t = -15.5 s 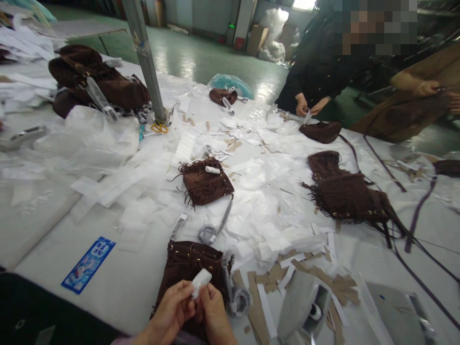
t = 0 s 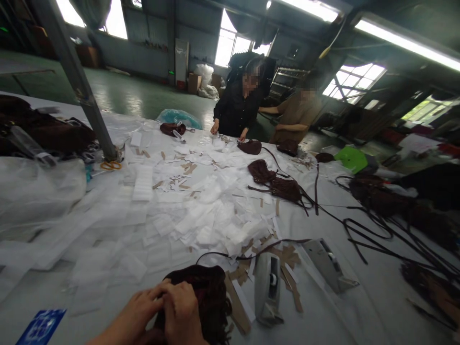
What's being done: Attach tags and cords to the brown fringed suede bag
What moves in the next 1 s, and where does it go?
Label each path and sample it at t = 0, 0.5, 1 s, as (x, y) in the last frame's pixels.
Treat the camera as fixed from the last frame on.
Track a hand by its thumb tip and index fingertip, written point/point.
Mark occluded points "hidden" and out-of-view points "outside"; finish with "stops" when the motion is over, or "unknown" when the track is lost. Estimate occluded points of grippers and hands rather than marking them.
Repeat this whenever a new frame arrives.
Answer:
brown fringed suede bag with long strap: (195, 302) (168, 295) (141, 301)

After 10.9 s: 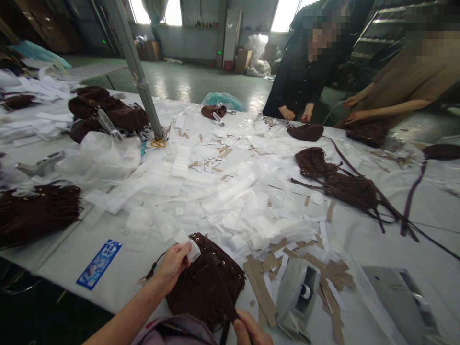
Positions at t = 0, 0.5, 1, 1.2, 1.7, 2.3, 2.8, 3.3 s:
brown fringed suede bag with long strap: hidden hidden (206, 289) (201, 287) (198, 286) (211, 293) (242, 316) (260, 332)
translucent plastic strap sleeve: (188, 247) (189, 247) (201, 256) (208, 255) (209, 253) (208, 252) (212, 252) (201, 242)
left hand: (194, 244)/(194, 251) (193, 243)/(192, 255) (209, 259)/(204, 270) (221, 277)/(216, 283) (224, 278)/(216, 285) (216, 273)/(209, 279) (211, 268)/(215, 268) (197, 255)/(201, 252)

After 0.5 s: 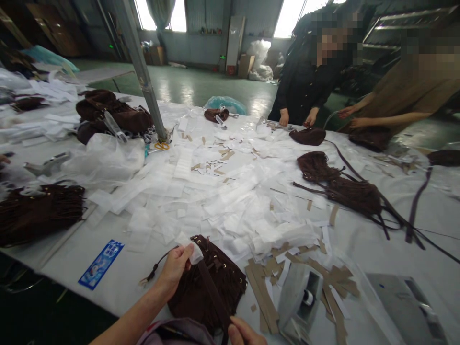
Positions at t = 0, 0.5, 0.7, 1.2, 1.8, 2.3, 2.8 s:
brown fringed suede bag with long strap: hidden (208, 291) (203, 290) (200, 288) (212, 296) (244, 319) (262, 336)
translucent plastic strap sleeve: (191, 249) (203, 258) (210, 257) (211, 256) (210, 254) (214, 255) (203, 244)
left hand: (195, 245)/(193, 258) (210, 261)/(206, 272) (223, 279)/(217, 286) (226, 281)/(218, 288) (218, 275)/(211, 281) (213, 270)/(217, 270) (199, 257)/(203, 255)

